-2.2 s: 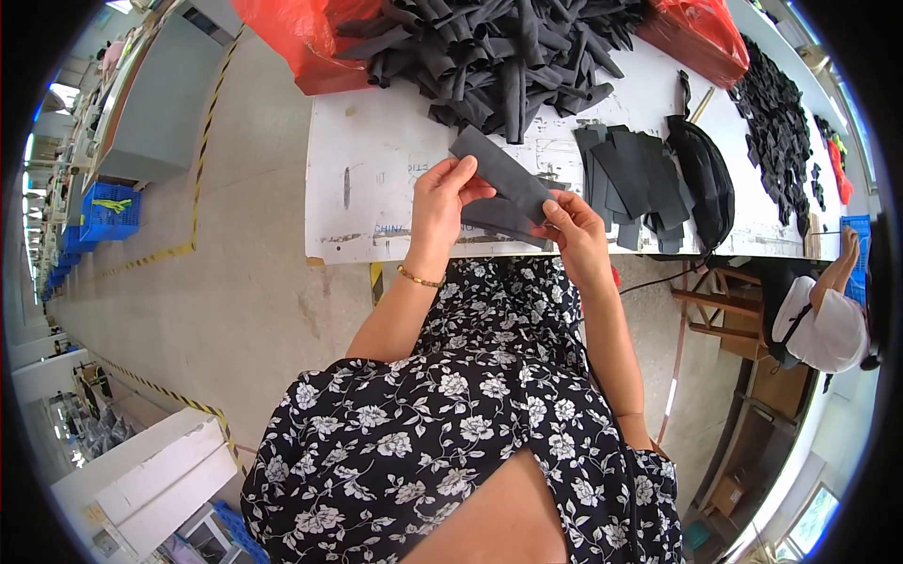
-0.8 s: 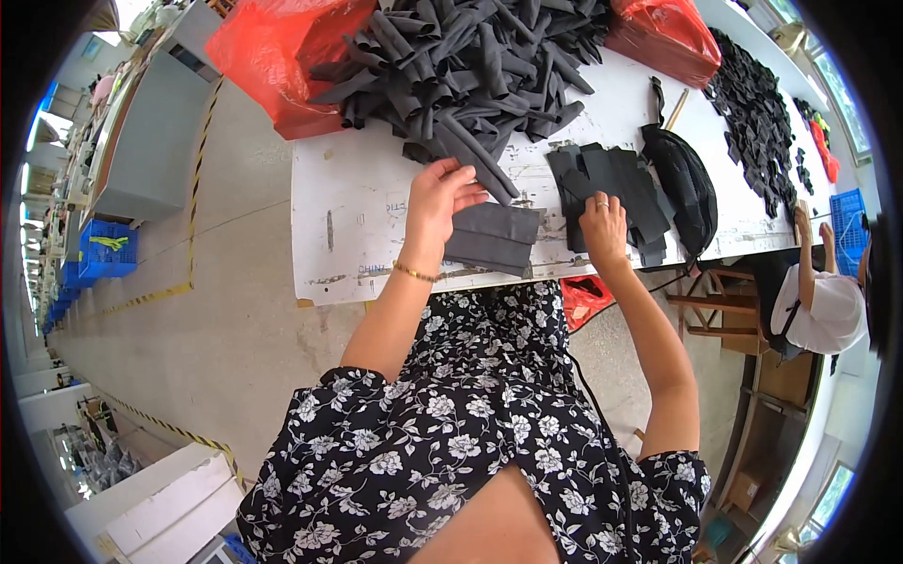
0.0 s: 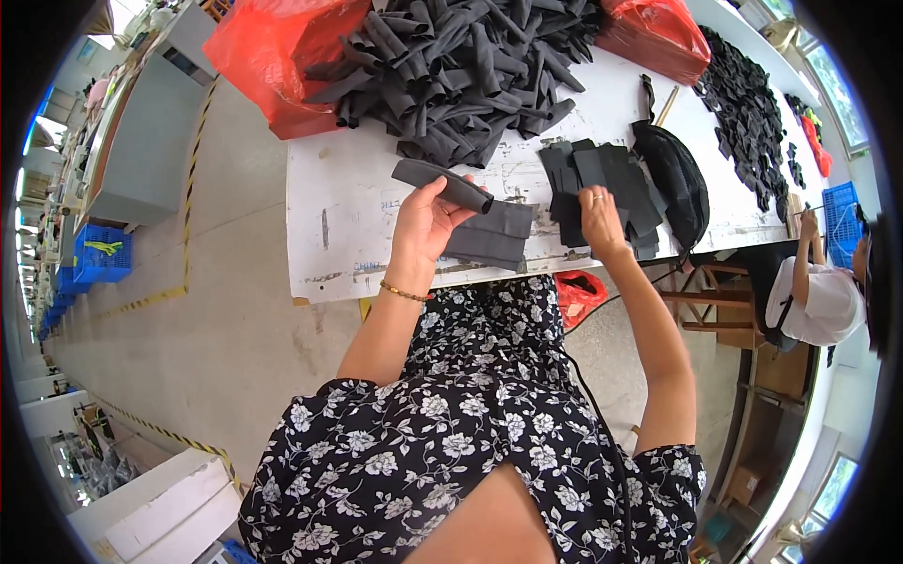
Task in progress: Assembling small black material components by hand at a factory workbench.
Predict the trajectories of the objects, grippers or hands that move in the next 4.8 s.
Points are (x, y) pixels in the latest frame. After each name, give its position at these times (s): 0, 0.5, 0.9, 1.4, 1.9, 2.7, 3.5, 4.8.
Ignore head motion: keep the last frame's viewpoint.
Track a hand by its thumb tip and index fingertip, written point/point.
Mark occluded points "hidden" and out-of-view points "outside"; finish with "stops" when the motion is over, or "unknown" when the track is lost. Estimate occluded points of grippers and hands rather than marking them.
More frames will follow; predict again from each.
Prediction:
dark gray fabric sleeve: (443, 185) (450, 175) (441, 176) (450, 178) (425, 169) (435, 186) (440, 184) (462, 213)
flat black insert strip: (593, 172) (613, 174) (522, 221) (514, 200) (509, 211) (505, 217) hidden hidden
left hand: (443, 177)/(454, 177) (455, 171)/(462, 169) (445, 166)/(457, 165) (458, 170)/(463, 163) (478, 169)/(490, 155) (459, 166)/(483, 161) (453, 164)/(478, 158) (403, 174)/(418, 164)
right hand: (584, 204)/(583, 195) (610, 166)/(604, 155) (527, 244)/(542, 221) (533, 213)/(531, 196) (499, 235)/(512, 187) (504, 230)/(510, 215) (512, 221)/(511, 211) (507, 215)/(513, 214)

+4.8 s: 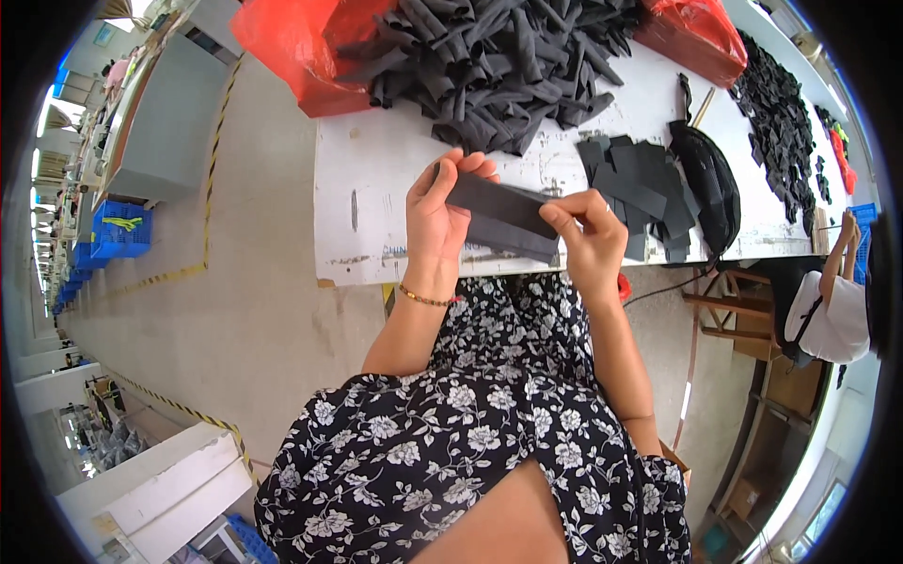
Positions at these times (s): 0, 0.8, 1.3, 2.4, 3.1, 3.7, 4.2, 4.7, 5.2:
dark gray fabric sleeve: (502, 204) (521, 209) (521, 209) (521, 209) hidden hidden hidden hidden hidden
dark gray fabric sleeve: hidden (461, 117) (461, 156) (479, 160) (441, 146) (440, 162) (428, 166) (467, 175) (465, 180)
flat black insert strip: hidden (626, 171) (631, 170) (539, 193) (530, 207) (509, 200) (511, 203) hidden hidden
left hand: (442, 160)/(459, 150) (468, 119)/(461, 125) (462, 163)/(470, 160) (480, 158)/(493, 153) (498, 158)/(519, 155) (470, 152)/(494, 150) (468, 158)/(487, 156) (469, 154)/(493, 146) (473, 162)/(499, 155)
right hand: (547, 209)/(554, 209) (618, 202)/(624, 189) (646, 178)/(648, 159) (561, 212)/(553, 189) (534, 229)/(547, 199) (520, 222)/(525, 204) (528, 226)/(529, 203) (534, 215)/(535, 209) (529, 209)/(530, 203)

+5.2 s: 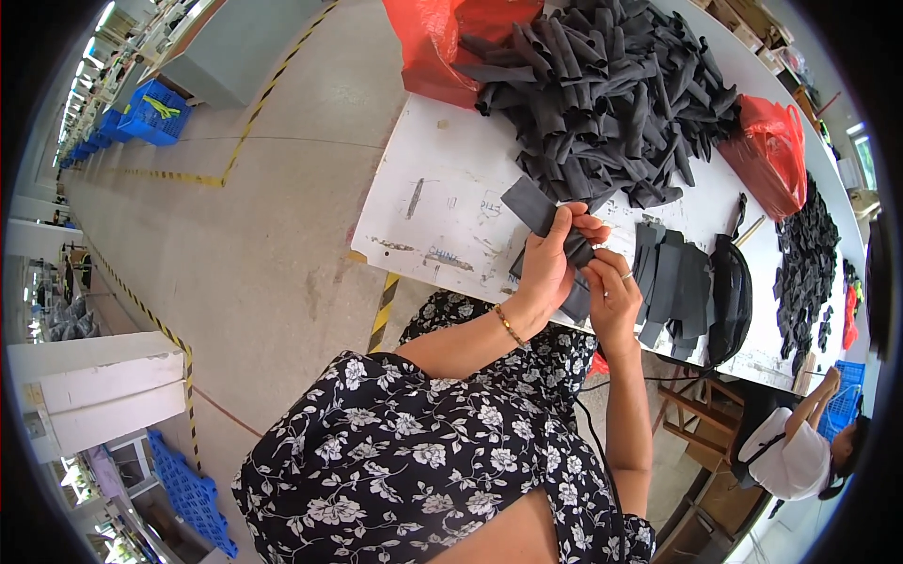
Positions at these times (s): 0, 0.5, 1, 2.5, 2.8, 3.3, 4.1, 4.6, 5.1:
dark gray fabric sleeve: (547, 220) (549, 214) (575, 241) (604, 274) stops
dark gray fabric sleeve: hidden hidden hidden (559, 153) (567, 206) (557, 195) (557, 198) (565, 206) (571, 202)
flat black insert strip: hidden hidden hidden (652, 267) (642, 261) (640, 276) (618, 277) (615, 258) (625, 251)
left hand: (561, 207)/(584, 210) (554, 197)/(576, 199) (524, 196)/(537, 187) (551, 146)/(547, 150) (564, 211)/(573, 208) (559, 201)/(571, 194) (559, 203)/(573, 195) (565, 213)/(580, 195) (573, 213)/(588, 183)
right hand: (588, 268)/(592, 264) (586, 253)/(587, 255) (598, 268)/(613, 266) (647, 278)/(656, 282) (633, 275)/(654, 277) (649, 283)/(653, 273) (604, 296)/(623, 288) (621, 274)/(632, 256) (631, 272)/(640, 259)

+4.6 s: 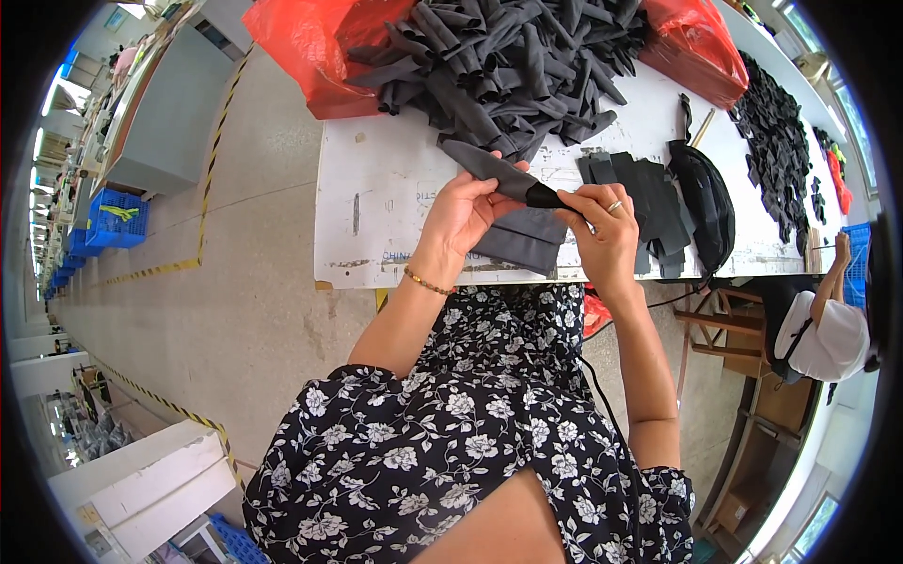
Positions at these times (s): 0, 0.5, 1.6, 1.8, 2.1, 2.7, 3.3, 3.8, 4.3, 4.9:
dark gray fabric sleeve: (490, 169) (487, 163) (439, 163) (458, 175) (461, 182) (454, 189) (464, 191) (454, 203) (451, 220) (510, 245)
flat black insert strip: (552, 200) (557, 189) (529, 210) (530, 209) hidden hidden hidden hidden hidden hidden
left hand: (490, 176)/(501, 154) (492, 173)/(499, 139) (494, 162)/(518, 160) (511, 175)/(534, 172) (478, 161)/(509, 157) (478, 167)/(508, 162) (451, 172)/(483, 147) (419, 178)/(429, 173) (414, 195)/(425, 191) (465, 206)/(460, 193)
right hand: (565, 213)/(566, 191) (572, 207)/(574, 190) (538, 232)/(548, 212) (532, 226)/(537, 213) (540, 219)/(541, 216) (533, 221)/(535, 214) (526, 200)/(531, 200) (525, 219)/(531, 213) (531, 236)/(540, 233) (557, 246)/(561, 248)

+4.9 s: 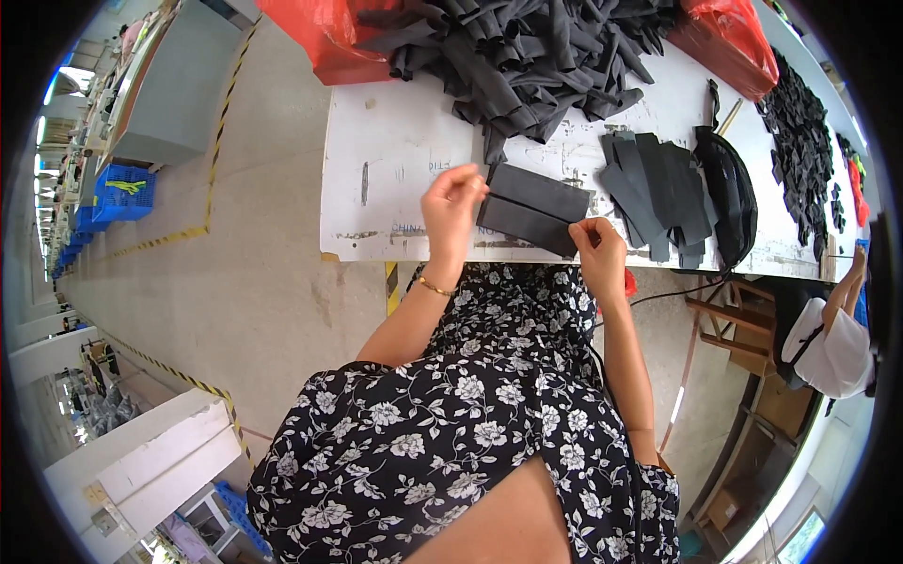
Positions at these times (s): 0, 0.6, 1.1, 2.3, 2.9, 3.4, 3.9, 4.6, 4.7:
dark gray fabric sleeve: hidden (471, 91) (477, 145) (496, 143) (462, 140) (454, 143) (493, 150) (498, 155) (490, 157)
flat black insert strip: (626, 202) (612, 188) (613, 190) (569, 189) (562, 188) (551, 192) (565, 190) hidden hidden
left hand: (479, 180)/(474, 166) (469, 84)/(464, 92) (464, 145)/(475, 140) (491, 131)/(506, 125) (519, 149)/(529, 116) (502, 137)/(530, 141) (491, 123)/(521, 117) (508, 137)/(538, 132) (501, 135)/(530, 128)
right hand: (574, 227)/(579, 229) (621, 212)/(624, 200) (623, 218)/(624, 206) (580, 205)/(582, 183) (548, 207)/(571, 158) (564, 224)/(575, 200) (565, 208)/(571, 197) (559, 196)/(567, 189) (549, 193)/(558, 188)

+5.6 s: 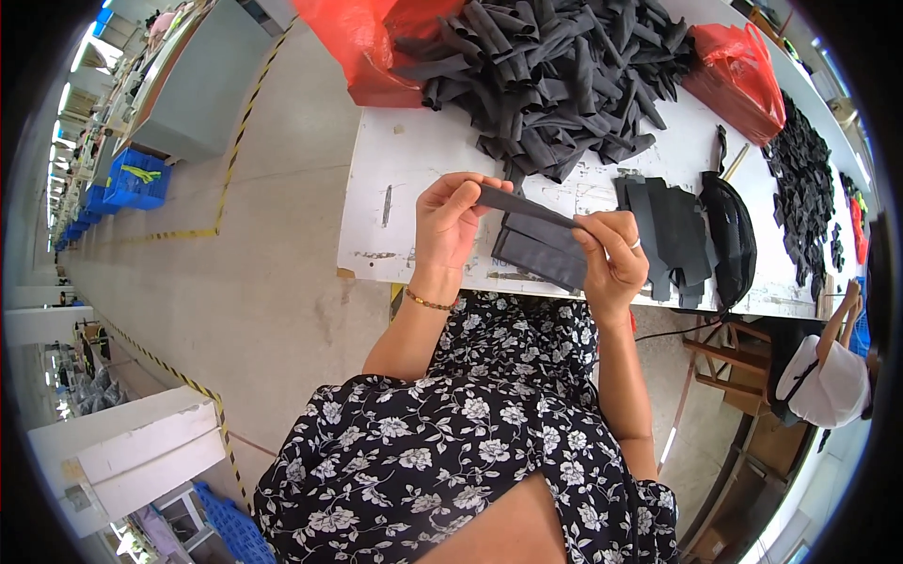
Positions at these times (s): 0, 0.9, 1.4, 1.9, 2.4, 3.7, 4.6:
dark gray fabric sleeve: (526, 207) (560, 239) stops
dark gray fabric sleeve: hidden hidden (516, 137) (531, 172) (526, 176) (535, 184) (532, 176)
flat black insert strip: hidden (619, 241) (619, 238) (665, 217) (611, 232) (597, 224) (612, 230)
left hand: (469, 185)/(477, 174) (465, 122)/(467, 125) (510, 117)/(507, 120) (526, 178)/(535, 176) (527, 170)/(531, 172) (548, 181)/(551, 178) (571, 208)/(560, 177)
right hand: (573, 232)/(581, 220) (601, 245)/(608, 237) (630, 263)/(640, 243) (671, 236)/(675, 218) (603, 251)/(626, 221) (607, 247)/(610, 222) (593, 240)/(594, 206)

